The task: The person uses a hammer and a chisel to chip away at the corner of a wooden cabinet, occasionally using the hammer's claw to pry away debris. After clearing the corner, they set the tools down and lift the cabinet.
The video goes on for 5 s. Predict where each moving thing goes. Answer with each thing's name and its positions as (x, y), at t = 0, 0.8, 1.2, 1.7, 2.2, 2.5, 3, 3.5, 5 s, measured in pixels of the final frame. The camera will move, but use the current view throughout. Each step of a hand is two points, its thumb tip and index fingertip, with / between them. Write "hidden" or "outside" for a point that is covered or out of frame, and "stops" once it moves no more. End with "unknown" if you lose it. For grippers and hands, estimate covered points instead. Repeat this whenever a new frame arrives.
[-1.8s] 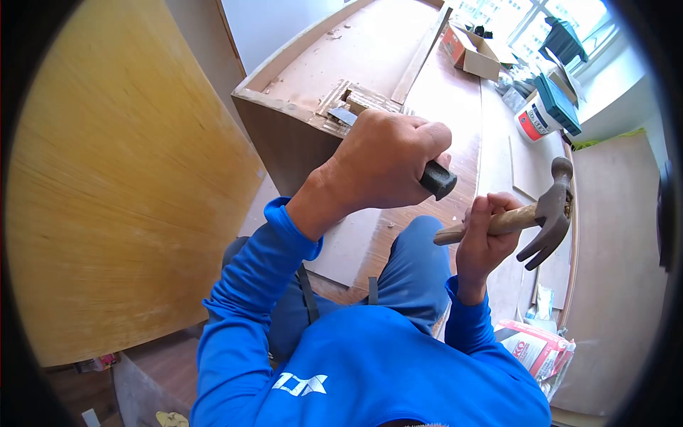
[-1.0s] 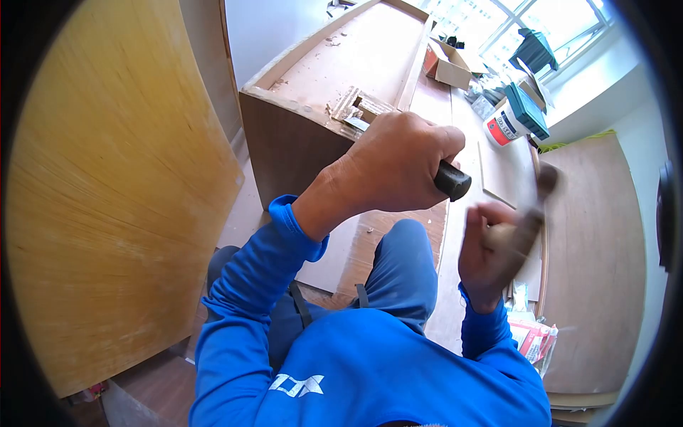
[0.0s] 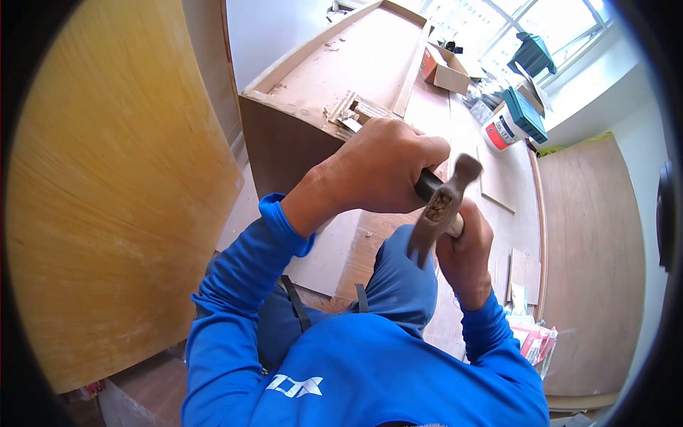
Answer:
claw hammer with wooden handle: (448, 219) (508, 222) (533, 232) (516, 256) (496, 216) (495, 215) (495, 214) (522, 245) (509, 230)
chisel with black handle: (426, 184) (459, 198) (444, 173) (440, 171) (452, 208) (453, 186) (457, 188) (448, 183) (443, 168)
left hand: (437, 174)/(419, 164) (455, 185)/(448, 174) (450, 161)/(433, 152) (446, 156)/(426, 148) (447, 188)/(441, 180) (448, 179)/(442, 166) (450, 178)/(444, 165) (446, 179)/(436, 162) (447, 155)/(432, 148)
right hand: (443, 218)/(444, 199) (474, 202)/(483, 195) (496, 198)/(506, 193) (474, 203)/(483, 202) (468, 197)/(469, 194) (472, 194)/(473, 193) (471, 192)/(473, 191) (490, 207)/(497, 203) (471, 192)/(481, 187)

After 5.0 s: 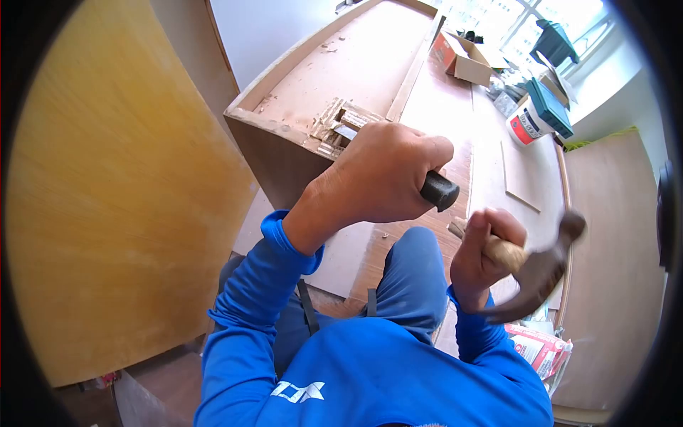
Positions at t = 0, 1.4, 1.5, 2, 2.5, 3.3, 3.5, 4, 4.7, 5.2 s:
claw hammer with wooden handle: (510, 257) (513, 167) (508, 158) (499, 140) (510, 128) (459, 126) (490, 108) (493, 107) (475, 109) (483, 82)
chisel with black handle: (432, 187) (459, 115) (454, 113) (453, 116) (443, 98) (435, 93) (434, 90) (432, 92) (432, 83) (420, 73)
left hand: (439, 171)/(418, 164) (455, 115)/(445, 112) (451, 115)/(441, 109) (444, 110)/(434, 110) (438, 98)/(430, 97) (430, 94)/(423, 89) (427, 91)/(419, 90) (421, 93)/(414, 92) (425, 86)/(416, 81) (411, 78)/(402, 74)
right hand: (470, 211)/(481, 206) (489, 154)/(488, 150) (484, 147)/(483, 144) (475, 130)/(473, 126) (489, 117)/(487, 110) (444, 133)/(443, 119) (470, 109)/(467, 102) (470, 103)/(469, 98) (453, 116)/(453, 109) (459, 84)/(456, 77)

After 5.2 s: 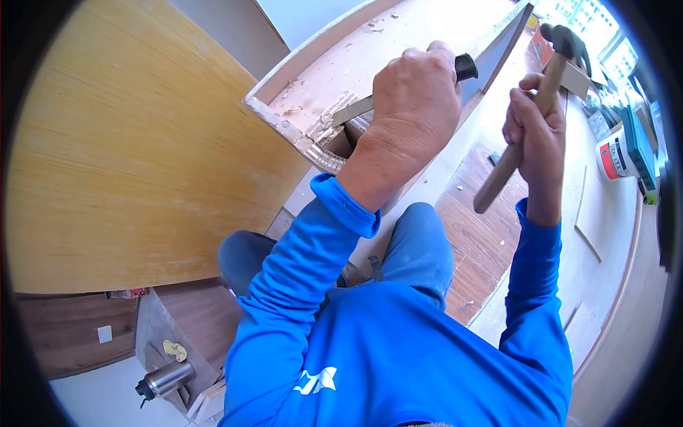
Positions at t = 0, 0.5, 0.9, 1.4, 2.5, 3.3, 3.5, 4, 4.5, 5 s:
claw hammer with wooden handle: (546, 94) (494, 114) (494, 112) (552, 116) (552, 126) (503, 171) (542, 173) (541, 169) (547, 182) (548, 189)
chisel with black handle: (460, 68) (457, 70) (452, 68) (455, 71) (473, 126) (450, 135) (499, 219) (288, 172) (210, 181) (262, 217)
left hand: (447, 73)/(436, 67) (442, 77)/(431, 73) (435, 78)/(421, 71) (449, 78)/(435, 72) (464, 121)/(448, 115) (450, 135)/(435, 121) (470, 188)/(470, 181) (301, 158)/(302, 135) (226, 155)/(224, 153) (276, 189)/(268, 164)
right hand: (512, 91)/(511, 80) (468, 126)/(470, 116) (472, 124)/(476, 117) (519, 112)/(523, 106) (517, 118)/(523, 113) (472, 177)/(480, 168) (503, 162)/(515, 156) (505, 162)/(511, 156) (514, 176)/(521, 168) (516, 179)/(522, 170)

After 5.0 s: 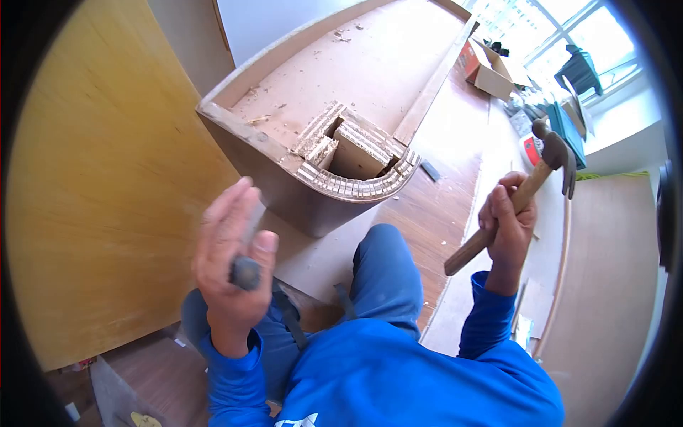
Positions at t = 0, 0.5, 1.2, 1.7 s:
claw hammer with wooden handle: (527, 189) (514, 203) (419, 247) (410, 252)
chisel with black handle: (246, 262) (285, 214) (275, 205) (279, 198)
left hand: (260, 222)/(246, 189) (299, 196)/(311, 147) (308, 188)/(312, 145) (305, 176)/(306, 131)
right hand: (499, 184)/(502, 176) (486, 200)/(490, 190) (408, 240)/(408, 241) (406, 233)/(405, 238)

